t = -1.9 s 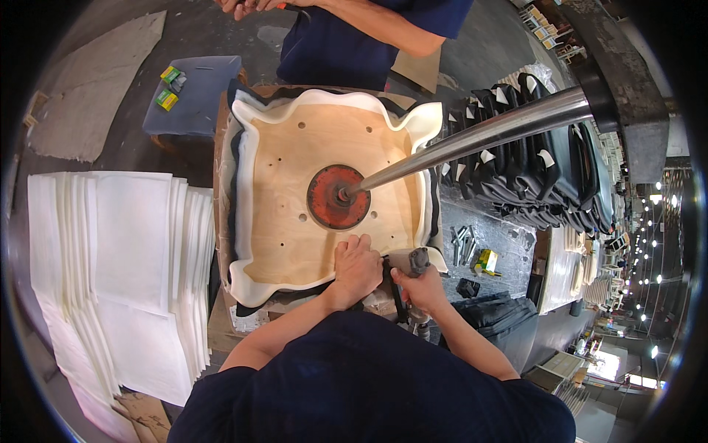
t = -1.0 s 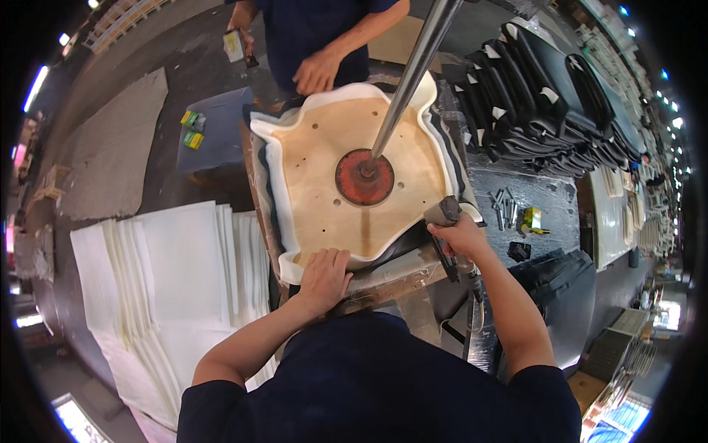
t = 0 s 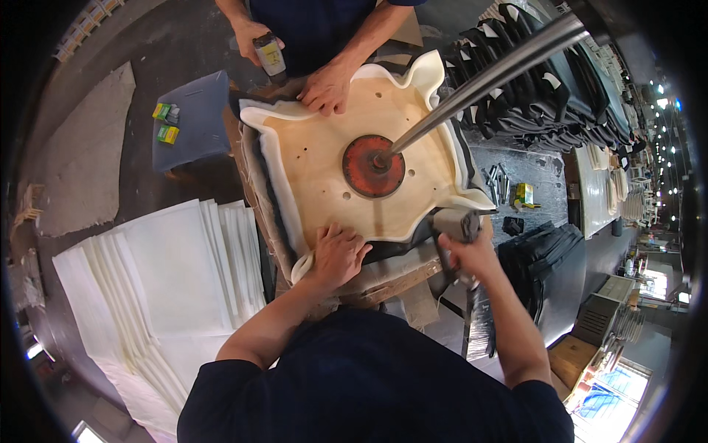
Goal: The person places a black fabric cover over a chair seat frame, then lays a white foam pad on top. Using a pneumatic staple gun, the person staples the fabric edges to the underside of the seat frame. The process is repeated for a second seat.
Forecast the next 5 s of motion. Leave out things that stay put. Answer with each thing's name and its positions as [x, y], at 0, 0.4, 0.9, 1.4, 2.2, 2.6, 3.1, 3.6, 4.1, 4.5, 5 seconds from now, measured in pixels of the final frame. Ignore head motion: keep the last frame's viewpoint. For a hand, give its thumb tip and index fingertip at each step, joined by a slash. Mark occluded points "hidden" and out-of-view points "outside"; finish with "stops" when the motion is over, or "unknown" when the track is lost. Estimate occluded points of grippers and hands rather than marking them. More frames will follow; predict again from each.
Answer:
grey pneumatic staple gun: [458, 229] [407, 260] [404, 254] [447, 261] [458, 212] [452, 209] [452, 215] [452, 217] [453, 215] [447, 218] [445, 227]
left hand: [367, 248]/[357, 250] [373, 245]/[366, 248] [373, 246]/[368, 247] [412, 233]/[406, 226] [427, 218]/[422, 214] [426, 221]/[418, 216] [424, 221]/[417, 222] [421, 224]/[415, 222] [420, 227]/[412, 225] [421, 227]/[413, 224] [415, 231]/[409, 229]
right hand: [439, 238]/[444, 237] [389, 266]/[394, 263] [382, 261]/[390, 261] [433, 261]/[435, 253] [444, 220]/[450, 222] [439, 220]/[451, 220] [439, 228]/[451, 231] [439, 231]/[448, 229] [436, 230]/[445, 226] [430, 233]/[440, 228] [430, 240]/[438, 240]

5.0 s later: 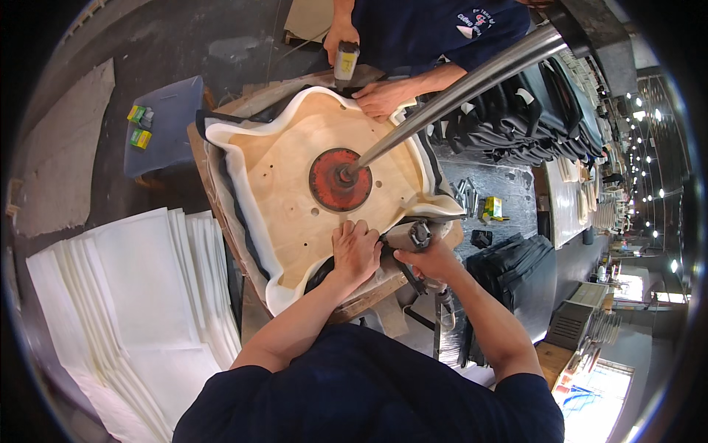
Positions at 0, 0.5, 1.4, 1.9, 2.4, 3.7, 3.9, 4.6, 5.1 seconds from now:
grey pneumatic staple gun: [410, 240] [424, 247] [409, 249] [409, 249] [406, 247] [399, 258] [398, 254] [392, 258] [392, 265]
left hand: [380, 244]/[374, 242] [370, 260]/[366, 248] [374, 248]/[367, 248] [374, 247]/[368, 249] [372, 251]/[366, 249] [365, 251]/[361, 249] [366, 251]/[361, 249] [363, 249]/[362, 244] [360, 250]/[359, 243]
right hand: [395, 253]/[404, 253] [407, 256]/[412, 252] [392, 258]/[398, 261] [394, 261]/[401, 259] [389, 256]/[399, 252] [382, 268]/[387, 267] [380, 264]/[390, 265] [374, 269]/[383, 267] [375, 273]/[379, 270]

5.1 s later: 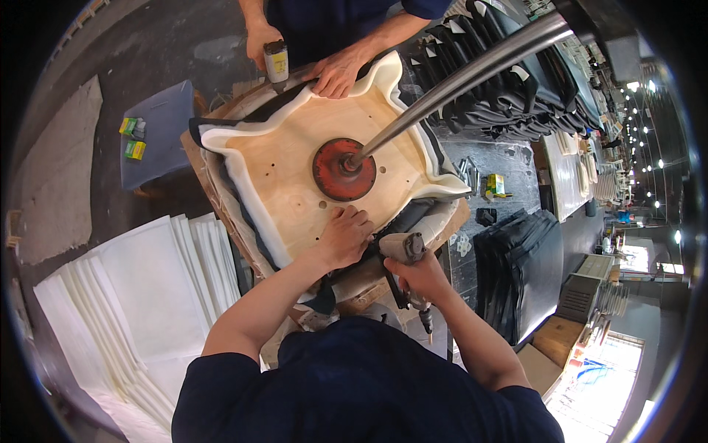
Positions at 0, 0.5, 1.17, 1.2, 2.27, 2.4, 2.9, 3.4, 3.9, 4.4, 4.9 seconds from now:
grey pneumatic staple gun: [403, 251] [401, 248] [394, 252] [394, 251] [396, 258] [391, 260] [381, 254] [414, 299] [416, 298] [420, 278] [404, 263]
plywood chair seat with white foam and black cover: [341, 173] [340, 173] [341, 178] [341, 177] [340, 174] [339, 174] [340, 174] [343, 174] [340, 170] [354, 182] [345, 175]
left hand: [369, 239]/[367, 233] [364, 236]/[363, 232] [366, 233]/[364, 229] [364, 234]/[363, 230] [350, 245]/[350, 237] [348, 273]/[351, 253] [346, 281]/[349, 256] [364, 294]/[372, 261] [367, 278]/[375, 244] [343, 296]/[340, 282] [301, 279]/[281, 261]
right hand: [386, 262]/[390, 258] [383, 259]/[388, 257] [375, 267]/[383, 267] [376, 266]/[383, 265] [378, 267]/[382, 260] [374, 269]/[378, 263] [363, 266]/[375, 258] [395, 304]/[413, 278] [400, 306]/[413, 280] [404, 291]/[413, 265] [389, 277]/[397, 248]

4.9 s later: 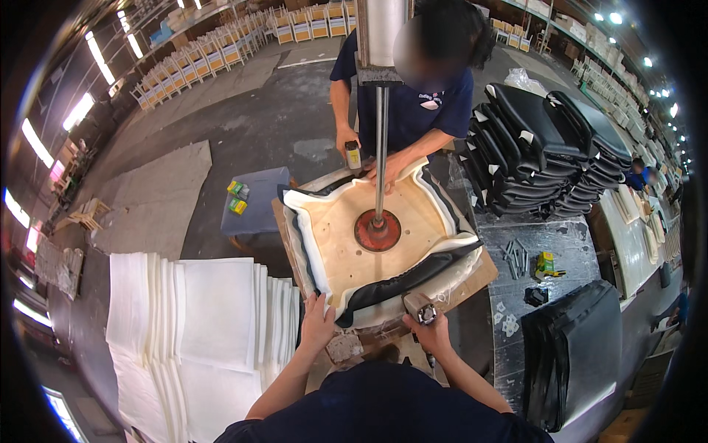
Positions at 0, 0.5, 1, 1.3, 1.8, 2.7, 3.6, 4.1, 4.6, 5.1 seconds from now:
grey pneumatic staple gun: [420, 309] [415, 308] [408, 307] [409, 308] [410, 306] [416, 306] [441, 301] [438, 354] [427, 331] [426, 332]
right hand: [404, 318]/[416, 297] [399, 317]/[412, 294] [394, 320]/[408, 290] [395, 320]/[407, 290] [397, 320]/[407, 289] [402, 316]/[412, 289] [424, 309]/[434, 300] [423, 358]/[429, 349] [411, 332]/[417, 336] [411, 331]/[424, 325]

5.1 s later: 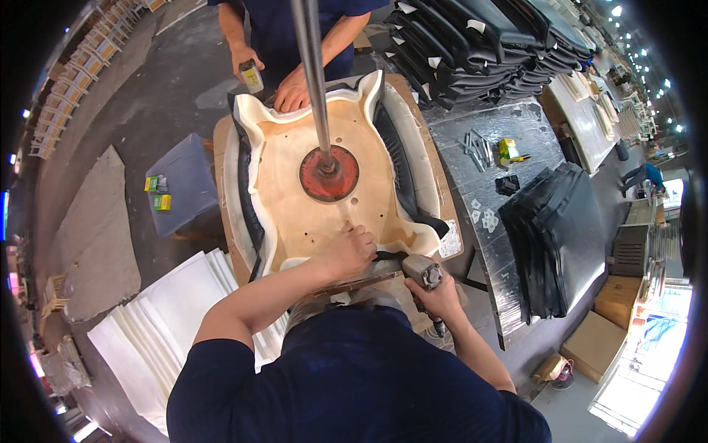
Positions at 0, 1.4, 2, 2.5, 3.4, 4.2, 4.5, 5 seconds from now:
grey pneumatic staple gun: [421, 274] [418, 243] [416, 240] [417, 236] [417, 243] [365, 268] [361, 265] [410, 259]
left hand: [372, 259]/[368, 253] [394, 245]/[390, 243] [394, 242]/[391, 240] [372, 254]/[368, 246] [337, 268]/[330, 268] [337, 261]/[332, 262] [338, 262]/[334, 260] [381, 254]/[375, 241]
right hand: [406, 280]/[416, 265] [401, 248]/[409, 252] [399, 248]/[410, 247] [398, 244]/[411, 244] [399, 255]/[409, 246] [349, 279]/[355, 280] [341, 273]/[353, 273] [393, 265]/[400, 267]

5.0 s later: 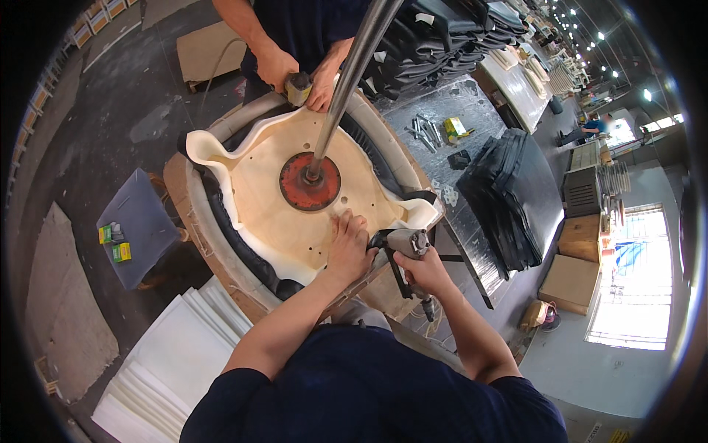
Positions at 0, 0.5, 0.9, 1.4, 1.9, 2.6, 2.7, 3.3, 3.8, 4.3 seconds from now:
grey pneumatic staple gun: [407, 247] [399, 239] [398, 239] [395, 238] [395, 239] [392, 241] [392, 239] [384, 243] [382, 249] [377, 253]
left hand: [375, 249]/[368, 239] [374, 245]/[369, 240] [371, 251]/[364, 244] [369, 252]/[362, 245] [369, 251]/[362, 246] [364, 255]/[357, 248] [361, 256]/[353, 247] [356, 258]/[348, 250] [354, 257]/[348, 250] [345, 257]/[345, 252]
right hand: [394, 256]/[398, 257] [385, 250]/[391, 250] [385, 251]/[391, 251] [381, 250]/[388, 246] [378, 251]/[386, 239] [377, 255]/[382, 245] [376, 256]/[382, 249] [370, 259]/[377, 254] [368, 266]/[372, 259] [364, 269]/[367, 262]

